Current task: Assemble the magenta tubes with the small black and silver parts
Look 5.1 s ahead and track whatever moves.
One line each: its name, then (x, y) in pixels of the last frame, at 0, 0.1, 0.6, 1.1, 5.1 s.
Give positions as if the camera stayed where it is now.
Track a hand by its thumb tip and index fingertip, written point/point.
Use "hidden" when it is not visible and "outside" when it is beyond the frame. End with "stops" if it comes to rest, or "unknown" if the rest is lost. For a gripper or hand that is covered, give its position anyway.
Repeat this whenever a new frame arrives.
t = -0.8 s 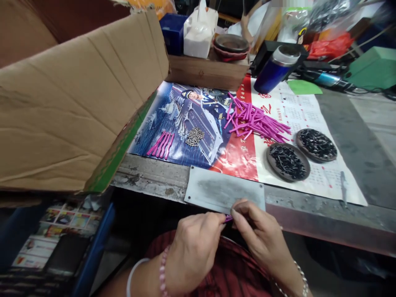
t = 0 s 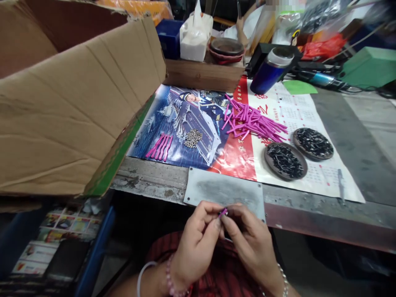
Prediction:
left hand: (221, 216)/(225, 215) (222, 218)/(226, 217) (222, 223)/(229, 220) (219, 227)/(227, 223) (227, 119)/(222, 117)
right hand: (226, 216)/(224, 218) (226, 216)/(223, 220) (231, 208)/(231, 229) (230, 210)/(232, 223) unknown

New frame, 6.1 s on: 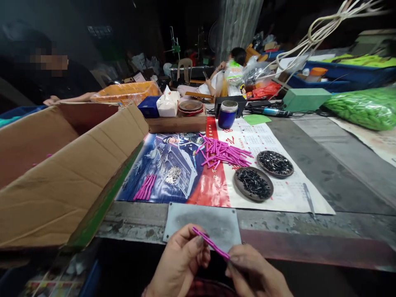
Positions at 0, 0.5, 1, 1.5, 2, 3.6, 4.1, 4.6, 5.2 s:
magenta tube: (211, 243) (195, 250) (196, 257) (208, 258) (213, 241) (193, 250) (193, 247) (193, 243) (198, 255)
small black and silver pin: hidden hidden (251, 195) (250, 195) (244, 221) (209, 254) (210, 252) (208, 247) hidden
left hand: (205, 236)/(203, 236) (197, 235)/(198, 239) (201, 246)/(205, 251) (215, 248)/(219, 257) (216, 240)/(219, 247) (205, 246)/(205, 262) (204, 243)/(204, 258) (205, 239)/(205, 254) (207, 237)/(215, 250)
right hand: (233, 261)/(232, 264) (254, 230)/(249, 227) (256, 196)/(252, 196) (254, 197)/(255, 199) (248, 218)/(248, 223) unknown

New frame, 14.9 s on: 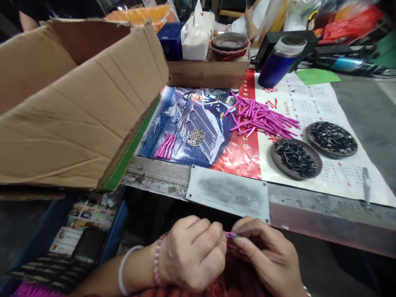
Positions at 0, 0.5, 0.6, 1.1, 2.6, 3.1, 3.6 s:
magenta tube: (228, 235) (217, 223) (215, 221) (207, 212) hidden hidden (237, 200)
small black and silver pin: (235, 235) hidden hidden hidden hidden hidden (239, 194)
left hand: (222, 242)/(225, 241) (221, 232)/(229, 220) (218, 228)/(226, 220) (202, 212)/(209, 216) unknown
right hand: (234, 233)/(237, 243) (233, 221)/(236, 235) (229, 220)/(232, 235) (230, 182)/(231, 186) unknown

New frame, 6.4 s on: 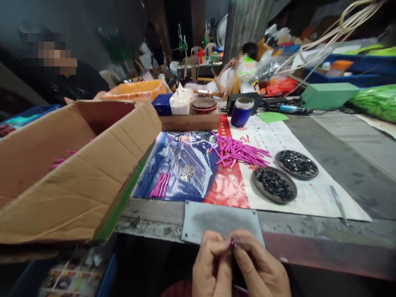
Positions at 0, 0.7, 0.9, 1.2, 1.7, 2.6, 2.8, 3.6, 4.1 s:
magenta tube: (232, 245) (226, 239) (224, 236) (222, 234) (221, 234) (221, 237) (219, 238) (214, 232) (210, 231)
left hand: (226, 252)/(232, 257) (221, 248)/(226, 252) (219, 243)/(225, 249) (217, 241)/(222, 243) (216, 242)/(221, 243) (214, 244)/(221, 247) (212, 246)/(218, 247) (207, 240)/(213, 241) (206, 240)/(209, 241)
right hand: (233, 249)/(228, 253) (227, 240)/(225, 246) (222, 237)/(223, 247) (224, 234)/(219, 241) (220, 235)/(221, 245) (218, 238)/(221, 244) (217, 239)/(213, 239) (216, 236)/(209, 231) (212, 233)/(205, 232)

